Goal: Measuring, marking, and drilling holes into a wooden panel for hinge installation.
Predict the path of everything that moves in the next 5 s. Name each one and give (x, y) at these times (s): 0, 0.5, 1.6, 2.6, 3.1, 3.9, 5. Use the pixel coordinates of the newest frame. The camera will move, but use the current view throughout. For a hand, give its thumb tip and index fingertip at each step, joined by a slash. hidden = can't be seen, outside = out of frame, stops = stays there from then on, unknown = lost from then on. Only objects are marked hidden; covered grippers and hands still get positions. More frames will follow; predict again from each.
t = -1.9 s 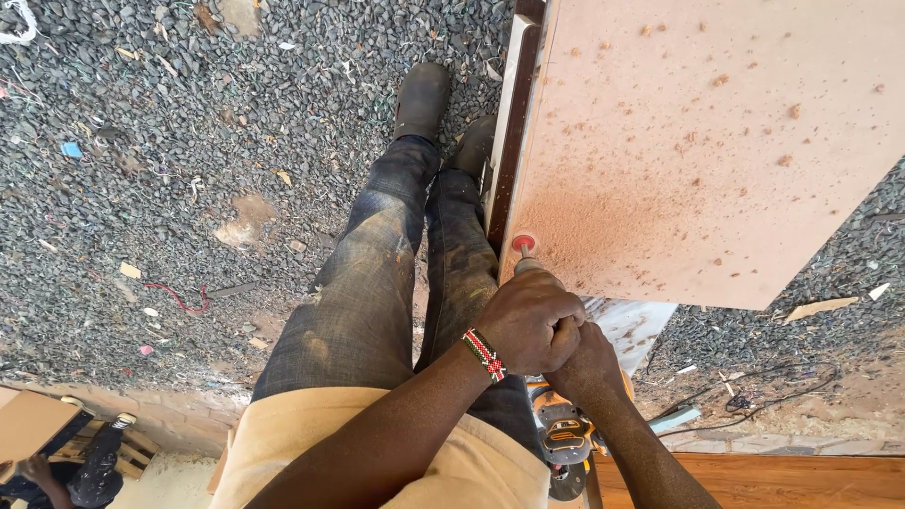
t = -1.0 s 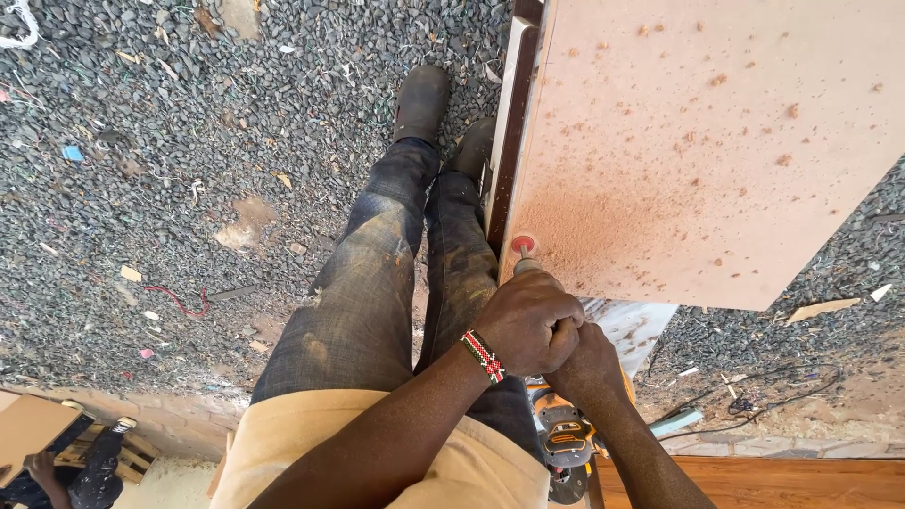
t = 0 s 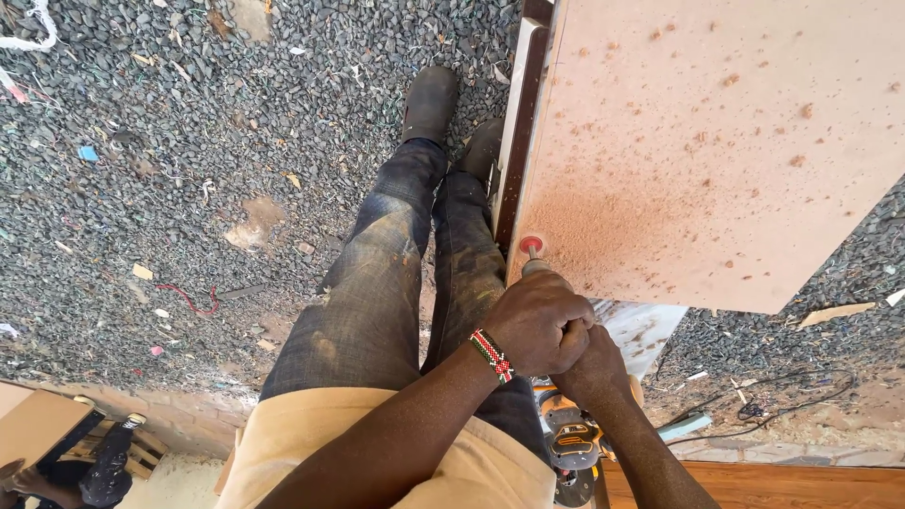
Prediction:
left hand: (586, 322)/(586, 325) (578, 309)/(586, 316) (589, 333)/(588, 345) (582, 324)/(580, 337) (587, 319)/(585, 327) stops
right hand: (550, 346)/(563, 346) (551, 339)/(562, 344) (560, 362)/(570, 362) (561, 363)/(572, 352) (560, 361)/(570, 356) (550, 367)/(569, 356) (554, 353)/(566, 356)

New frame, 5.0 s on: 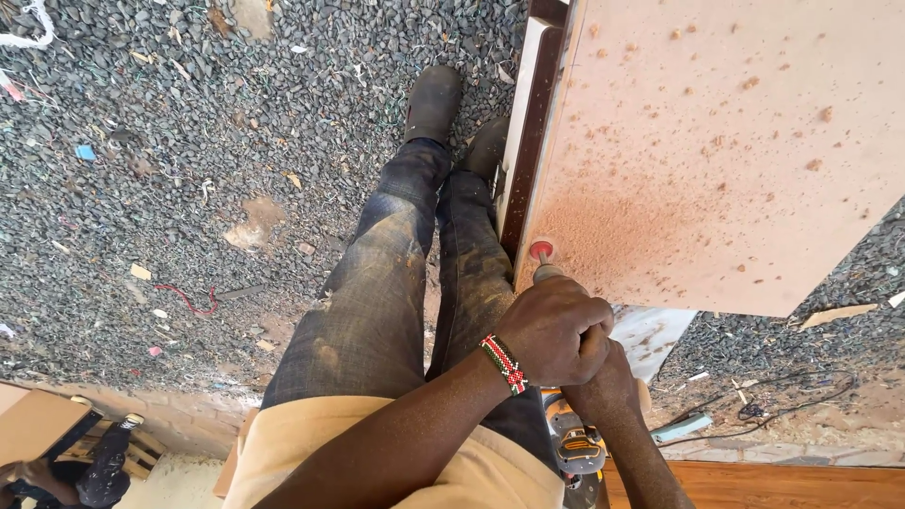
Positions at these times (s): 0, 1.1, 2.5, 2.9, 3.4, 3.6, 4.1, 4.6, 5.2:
left hand: (600, 325)/(598, 332) (596, 324)/(595, 329) (581, 310)/(585, 318) (597, 319)/(595, 326) (586, 327)/(585, 334) (588, 328)/(586, 337) (593, 325)/(591, 335) (596, 326)/(590, 337) (600, 325)/(596, 332)
right hand: (561, 358)/(574, 361) (559, 348)/(566, 360) (552, 344)/(559, 345) (548, 340)/(553, 348) (547, 344)/(552, 346) (548, 349)/(552, 349) (554, 350)/(559, 345) stops

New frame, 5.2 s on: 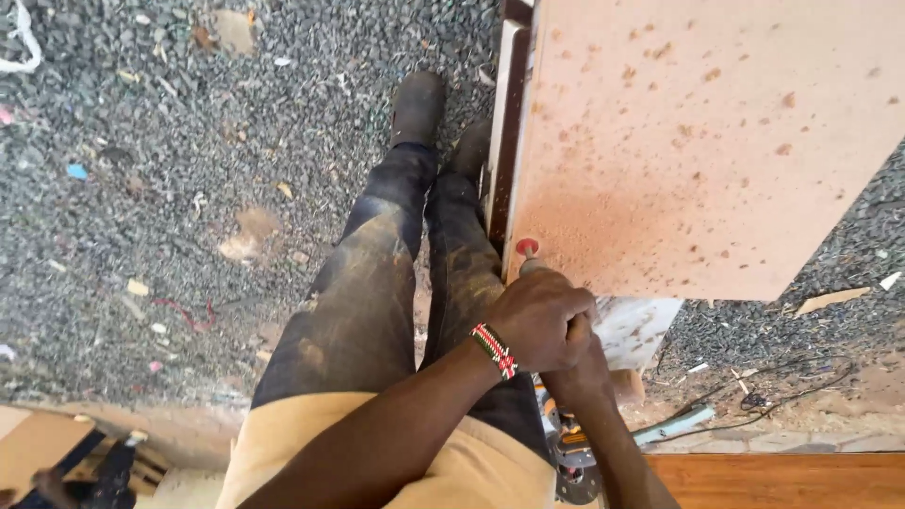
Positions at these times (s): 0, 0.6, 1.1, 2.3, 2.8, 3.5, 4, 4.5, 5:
left hand: (580, 318)/(576, 325) (581, 317)/(580, 329) (563, 314)/(570, 327) (585, 321)/(581, 328) (585, 326)/(582, 331) (583, 325)/(578, 332) (580, 311)/(576, 317) (571, 313)/(568, 315) (566, 306)/(560, 314)
right hand: (547, 346)/(554, 344) (549, 349)/(555, 350) (547, 349)/(551, 337) (540, 346)/(548, 345) (539, 348)/(551, 342) (541, 343)/(558, 331) (538, 327)/(562, 310) (532, 325)/(557, 306) (529, 315)/(539, 312)

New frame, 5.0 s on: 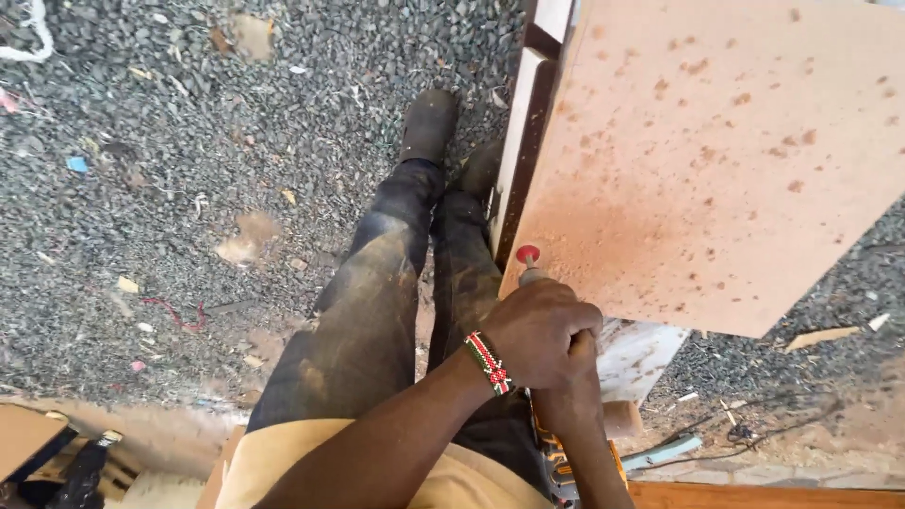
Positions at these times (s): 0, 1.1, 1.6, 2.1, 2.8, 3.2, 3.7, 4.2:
left hand: (573, 339)/(566, 347) (515, 253)/(507, 247) (555, 296)/(551, 279) (579, 328)/(584, 328) (574, 321)/(580, 325) (507, 256)/(501, 239) (518, 258)/(510, 255) (518, 256)/(508, 255)
right hand: (530, 341)/(539, 338) (515, 349)/(536, 342) stops

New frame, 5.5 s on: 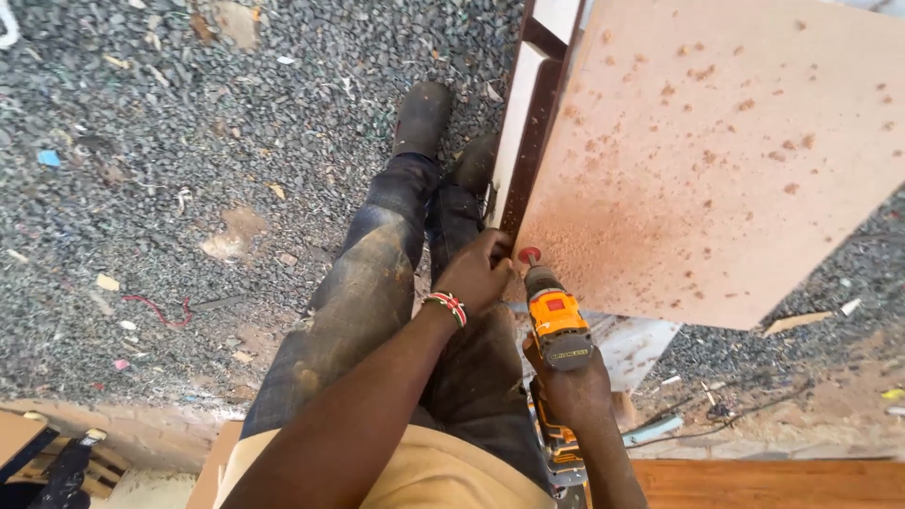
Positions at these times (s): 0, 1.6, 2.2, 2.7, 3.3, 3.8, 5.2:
orange cordless drill with red bit: (557, 320) (575, 236) (634, 194) (624, 173) stops
left hand: (506, 262)/(512, 248) outside outside (668, 78)/(656, 109) (655, 73)/(639, 95) (651, 90)/(635, 106) (648, 99)/(634, 112)
right hand: (526, 349)/(551, 354) (518, 278)/(528, 240) (622, 239)/(625, 227) (632, 218)/(638, 208) (647, 206)/(632, 176) (691, 182)/(654, 121) (670, 185)/(648, 121)

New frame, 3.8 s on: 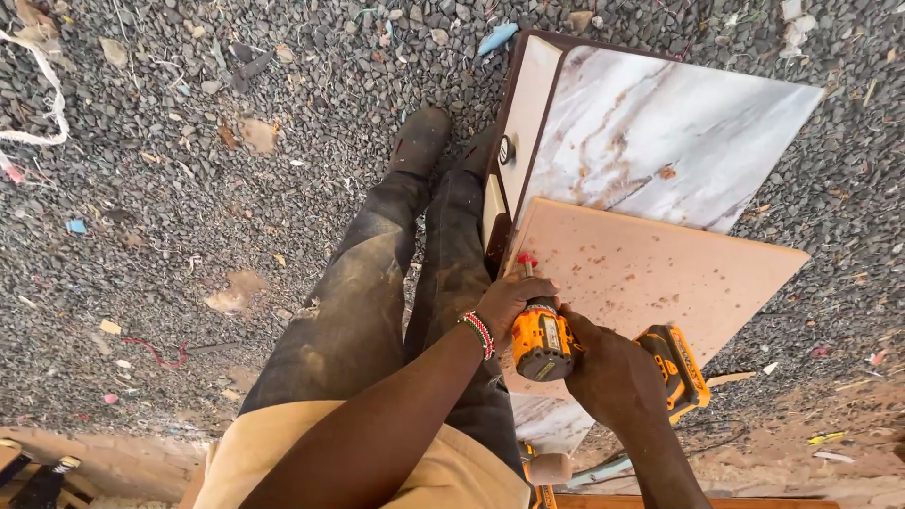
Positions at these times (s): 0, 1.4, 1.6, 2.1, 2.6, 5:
orange cordless drill with red bit: (546, 339) (542, 340) (542, 340) (540, 340) (557, 339) (536, 305)
left hand: (559, 288)/(551, 290) (559, 289)/(552, 291) (558, 288)/(553, 293) (555, 287)/(551, 296) (577, 323)/(596, 320) (575, 304)/(574, 323)
right hand: (577, 356)/(561, 305) (563, 360)/(557, 305) (561, 359)/(557, 305) (556, 359)/(554, 316) (568, 353)/(574, 337) (538, 320)/(538, 308)

